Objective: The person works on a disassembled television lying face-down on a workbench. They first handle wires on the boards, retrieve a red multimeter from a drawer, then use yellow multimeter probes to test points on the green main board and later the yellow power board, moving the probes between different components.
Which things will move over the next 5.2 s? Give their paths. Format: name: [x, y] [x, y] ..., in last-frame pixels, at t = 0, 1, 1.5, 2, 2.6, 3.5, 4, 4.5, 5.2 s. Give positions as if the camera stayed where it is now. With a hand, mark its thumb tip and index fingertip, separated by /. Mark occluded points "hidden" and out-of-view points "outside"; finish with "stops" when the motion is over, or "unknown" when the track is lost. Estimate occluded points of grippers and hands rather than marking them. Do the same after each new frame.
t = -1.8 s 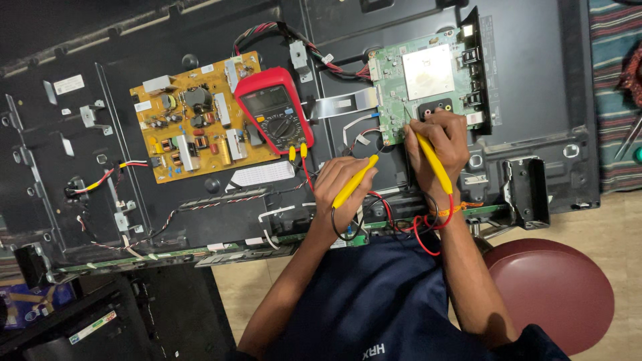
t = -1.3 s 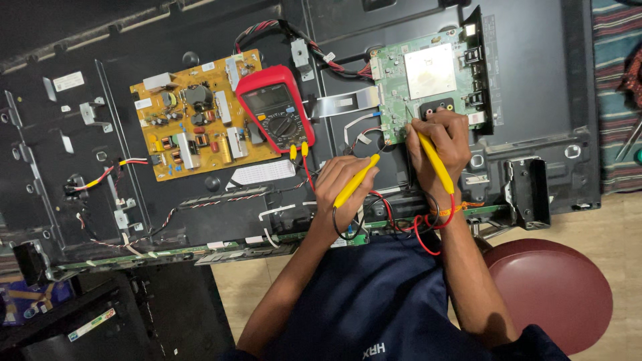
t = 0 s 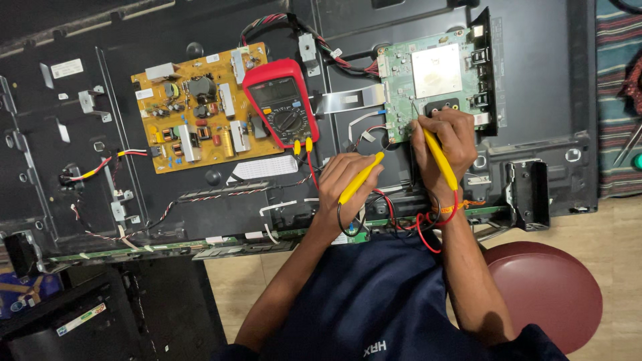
right hand: [415, 123]/[423, 121] [414, 124]/[423, 122] [414, 124]/[422, 122] [412, 123]/[421, 120] [416, 123]/[424, 120] [414, 124]/[421, 121] [412, 123]/[421, 121] [427, 124]/[435, 118] [427, 121]/[434, 121]

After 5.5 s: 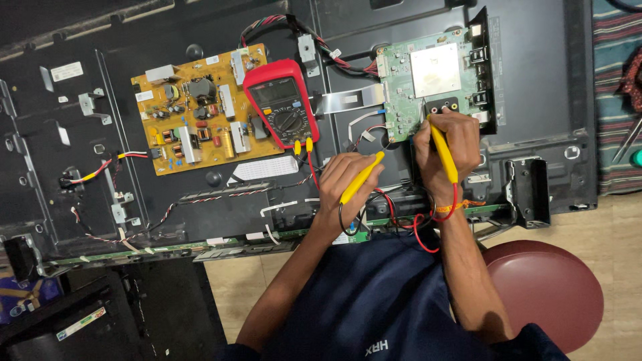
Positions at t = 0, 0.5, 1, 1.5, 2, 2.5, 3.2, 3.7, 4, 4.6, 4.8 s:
yellow multimeter probe with red lead: [443, 151] [459, 148] [478, 137] [473, 137] [481, 129] [478, 132] [524, 154] [517, 152] [509, 142] [545, 6] [531, 8]
right hand: [425, 121]/[432, 119] [437, 117]/[443, 114] [445, 112]/[450, 114] [442, 111]/[448, 114] [446, 105]/[450, 106] [445, 113]/[449, 109] [507, 116]/[511, 110] [497, 116]/[502, 111] [492, 110]/[498, 104] [495, 18]/[494, 20] [481, 22]/[486, 24]

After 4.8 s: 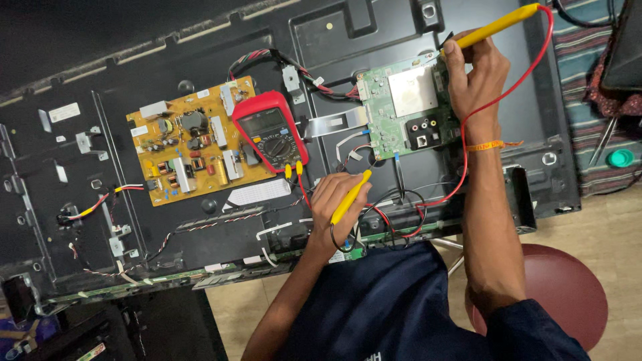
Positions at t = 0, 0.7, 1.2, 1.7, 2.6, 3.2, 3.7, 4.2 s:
yellow multimeter probe with red lead: [493, 28] [483, 31] [483, 30] [489, 76] [439, 180] [434, 185] [434, 185] [437, 179]
right hand: [449, 42]/[454, 44] [445, 46]/[451, 46] [446, 46]/[451, 46] [446, 77]/[449, 76] [408, 159]/[415, 154] [404, 158]/[411, 157] [404, 158]/[411, 157] [408, 153]/[415, 152]

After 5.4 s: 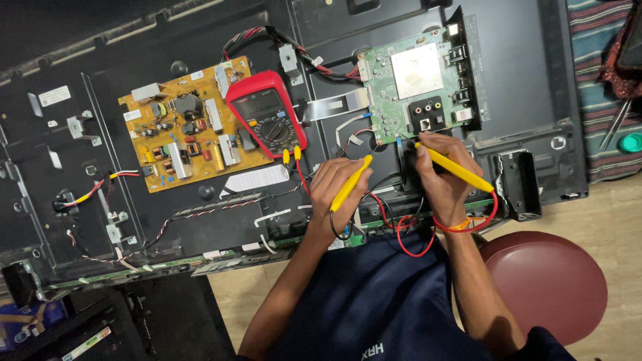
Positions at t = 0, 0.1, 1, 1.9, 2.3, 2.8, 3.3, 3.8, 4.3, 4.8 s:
yellow multimeter probe with red lead: [455, 168] [454, 168] [498, 184] [431, 162] [428, 163] [428, 163] [427, 161] [428, 161] [422, 159] [423, 158]
right hand: [421, 145]/[426, 141] [421, 146]/[426, 142] [472, 152]/[476, 145] [413, 134]/[423, 130] [406, 136]/[415, 136] [405, 135]/[414, 134] [404, 135]/[413, 132] stops

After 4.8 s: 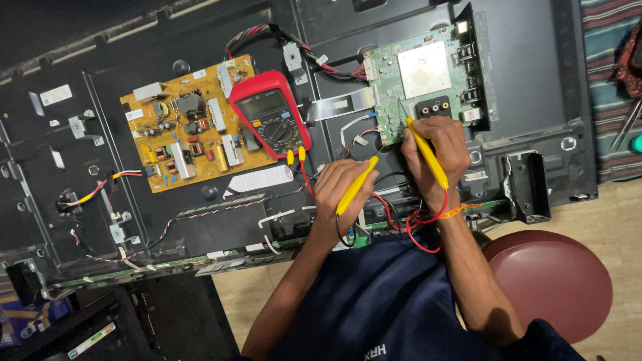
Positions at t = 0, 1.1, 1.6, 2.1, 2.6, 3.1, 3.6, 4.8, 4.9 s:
yellow multimeter probe with red lead: [429, 155] [430, 155] [427, 155] [426, 154] [427, 154] [425, 151] [425, 149] [434, 134] [434, 134]
right hand: [408, 130]/[417, 127] [408, 129]/[415, 124] [405, 129]/[412, 125] [403, 129]/[412, 125] [402, 129]/[411, 126] [403, 128]/[410, 123] [401, 125]/[410, 119] [407, 114]/[417, 114] [406, 114]/[416, 114]

